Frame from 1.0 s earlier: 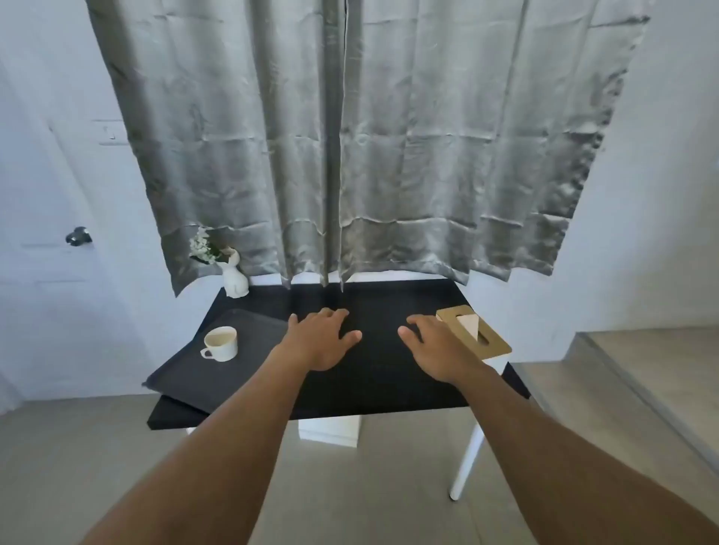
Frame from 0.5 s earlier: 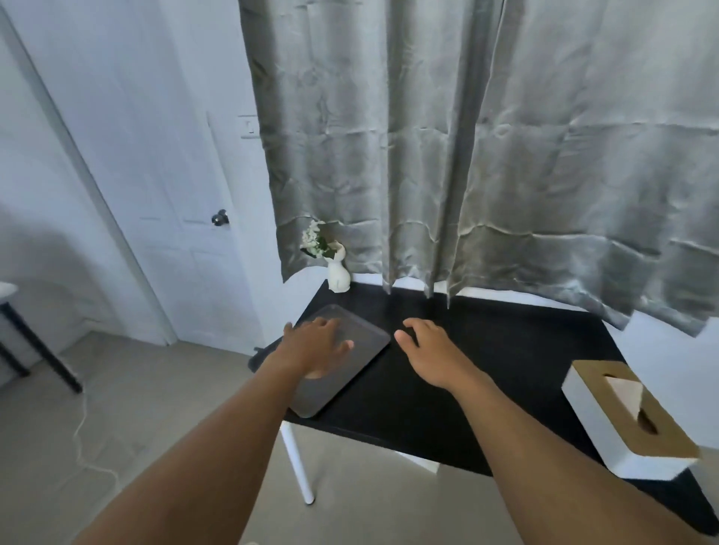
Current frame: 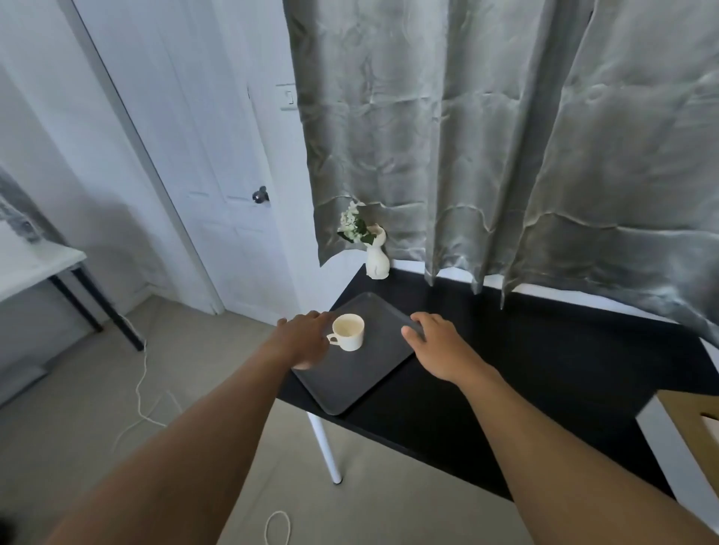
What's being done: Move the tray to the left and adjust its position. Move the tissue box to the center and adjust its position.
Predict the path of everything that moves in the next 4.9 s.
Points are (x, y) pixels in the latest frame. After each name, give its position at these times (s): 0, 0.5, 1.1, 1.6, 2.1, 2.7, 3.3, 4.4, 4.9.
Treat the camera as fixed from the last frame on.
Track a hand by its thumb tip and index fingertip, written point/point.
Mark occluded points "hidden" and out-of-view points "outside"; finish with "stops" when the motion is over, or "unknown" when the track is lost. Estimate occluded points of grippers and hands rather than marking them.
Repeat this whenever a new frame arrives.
dark gray tray: (352, 354) (352, 354) (350, 349) (358, 351) (375, 347) (404, 332) (414, 319) stops
cream cup: (348, 333) (348, 333) (351, 333) (360, 337) (374, 333) (402, 316) (413, 302) stops
left hand: (324, 336)/(333, 313) (298, 347)/(308, 324) (286, 362)/(302, 342) (295, 369)/(314, 347) (315, 376)/(330, 349) (355, 360)/(366, 343) (369, 344)/(379, 329) (407, 334)/(407, 336) (460, 372)/(457, 378)
right hand: (405, 325)/(411, 313) (372, 346)/(379, 335) (321, 388)/(333, 380) (323, 399)/(334, 386) (359, 400)/(362, 388) (409, 374)/(407, 368) (424, 353)/(421, 350) (437, 339)/(438, 344) (499, 391)/(501, 404)

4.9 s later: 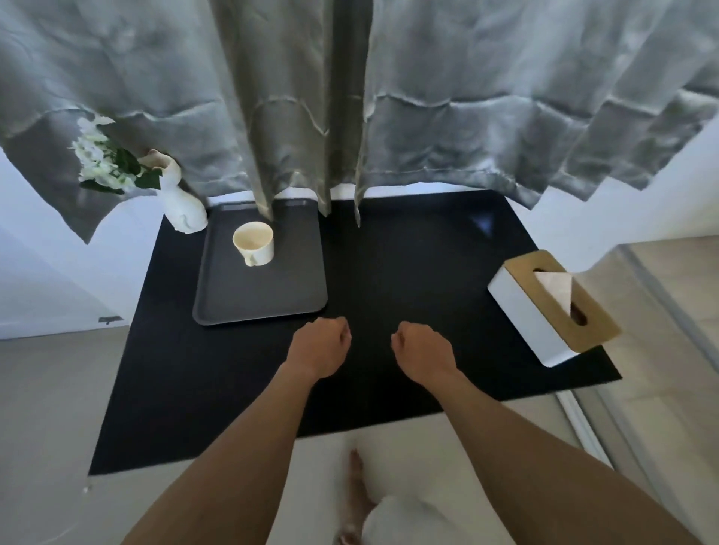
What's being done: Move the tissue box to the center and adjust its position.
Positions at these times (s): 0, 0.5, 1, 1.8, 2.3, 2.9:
white tissue box with wooden lid: (553, 307) (553, 307) (529, 317) (474, 295) (411, 269) (389, 230)
left hand: (348, 331)/(346, 336) (475, 314)/(472, 299) (524, 282)/(511, 260) (471, 258)/(454, 256) (395, 237)/(380, 244) (367, 200)/(352, 210)
right hand: (393, 333)/(399, 346) (541, 326)/(557, 317) (577, 316)/(625, 317) (533, 277)/(547, 289) (452, 237)/(467, 246) (417, 188)/(428, 194)

